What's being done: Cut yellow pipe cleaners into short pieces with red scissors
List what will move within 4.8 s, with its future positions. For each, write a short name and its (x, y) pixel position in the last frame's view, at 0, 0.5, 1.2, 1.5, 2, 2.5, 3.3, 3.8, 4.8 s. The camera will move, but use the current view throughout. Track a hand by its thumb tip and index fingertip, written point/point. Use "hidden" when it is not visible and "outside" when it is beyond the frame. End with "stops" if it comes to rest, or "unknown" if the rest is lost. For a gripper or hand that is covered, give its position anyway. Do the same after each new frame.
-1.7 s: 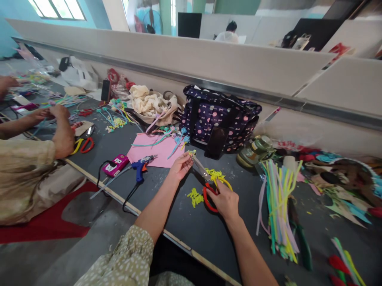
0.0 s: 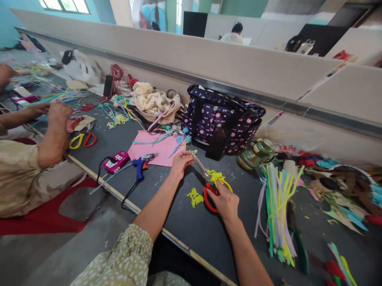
red and yellow handled scissors: (209, 178) (209, 178) (211, 177) (214, 176) (217, 177) (215, 177) (224, 178) (224, 178) (217, 178)
short yellow pipe cleaner piece: (193, 153) (192, 154) (192, 154) (193, 156) (204, 169) (196, 155) hidden hidden hidden
short yellow pipe cleaner piece: hidden hidden hidden hidden hidden hidden hidden (206, 197) (196, 156)
left hand: (194, 156)/(190, 154) (194, 157)/(190, 154) (194, 157)/(190, 154) (195, 157)/(192, 156) (204, 167)/(203, 167) (192, 161)/(199, 153) (206, 178)/(206, 178) (206, 201)/(208, 199) (199, 160)/(197, 157)
right hand: (208, 188)/(214, 185) (208, 188)/(214, 185) (209, 187)/(217, 181) (213, 185)/(222, 179) (216, 184)/(223, 184) (214, 185)/(220, 181) (219, 182)/(226, 178) (219, 183)/(225, 179) (215, 186)/(220, 189)

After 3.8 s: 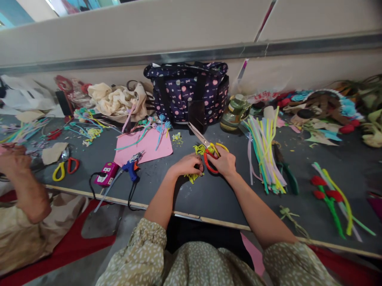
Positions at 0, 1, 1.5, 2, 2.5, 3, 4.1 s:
red and yellow handled scissors: (211, 149) (204, 151) (200, 157) (200, 156) (200, 156) (199, 157) (200, 153)
short yellow pipe cleaner piece: (199, 172) (177, 139) stops
left hand: (201, 175)/(202, 172) (181, 142)/(180, 140) (176, 140)/(175, 140) stops
right hand: (207, 154)/(212, 149) (204, 159)/(210, 160) (200, 163)/(205, 155) (200, 163)/(205, 154) (200, 163)/(204, 156) (200, 163)/(204, 157) (199, 164)/(207, 158)

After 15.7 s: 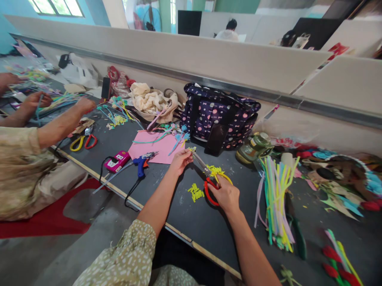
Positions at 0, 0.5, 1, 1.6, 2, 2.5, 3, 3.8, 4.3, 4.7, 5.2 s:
red and yellow handled scissors: (209, 172) (209, 172) (209, 172) (209, 172) (209, 172) (209, 173) (212, 171) (224, 168) (224, 169) stops
short yellow pipe cleaner piece: (192, 150) (192, 150) (192, 150) (193, 150) (192, 150) (192, 150) (192, 152) (206, 168) hidden hidden hidden
short yellow pipe cleaner piece: hidden hidden hidden hidden hidden hidden hidden hidden hidden (196, 184) (201, 166)
left hand: (192, 153)/(191, 153) (192, 154)/(191, 153) (193, 154)/(192, 152) (193, 154)/(191, 152) (194, 155)/(192, 153) (193, 155)/(191, 153) (192, 154)/(190, 151) (206, 168)/(206, 166) (197, 185)/(199, 184) (195, 185)/(197, 185) (199, 168)/(199, 167)
right hand: (209, 184)/(215, 179) (209, 183)/(214, 179) (209, 184)/(214, 180) (208, 184)/(214, 179) (208, 183)/(214, 180) (208, 183)/(214, 181) (208, 182)/(218, 175) (221, 176)/(224, 174) (220, 176)/(223, 176) (219, 177)/(222, 175) (217, 177)/(222, 174)

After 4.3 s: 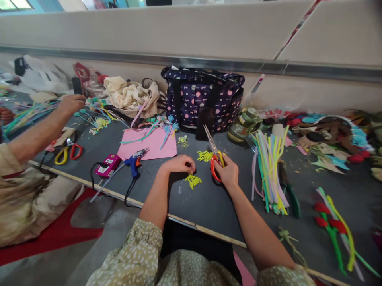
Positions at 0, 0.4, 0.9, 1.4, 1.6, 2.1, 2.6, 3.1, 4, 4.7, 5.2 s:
red and yellow handled scissors: (216, 153) (215, 153) (213, 154) (204, 160) (203, 160) (203, 159) (203, 160) (203, 159) hidden (203, 159) (203, 159)
short yellow pipe cleaner piece: hidden (191, 173) (193, 155) (181, 141) (182, 141) (182, 140) (182, 141) (183, 141) (184, 143) (181, 142) (183, 139)
left hand: (192, 173)/(194, 172) (190, 174)/(192, 173) (191, 156)/(191, 155) (181, 142)/(179, 140) (181, 142)/(180, 140) (182, 143)/(180, 141) (180, 143)/(178, 141) (183, 144)/(180, 141) (186, 146)/(185, 143) (183, 145)/(183, 143) (180, 146)/(181, 139)
right hand: (214, 161)/(217, 159) (212, 161)/(216, 159) (211, 162)/(215, 158) (204, 168)/(210, 168) (204, 169)/(209, 165) stops

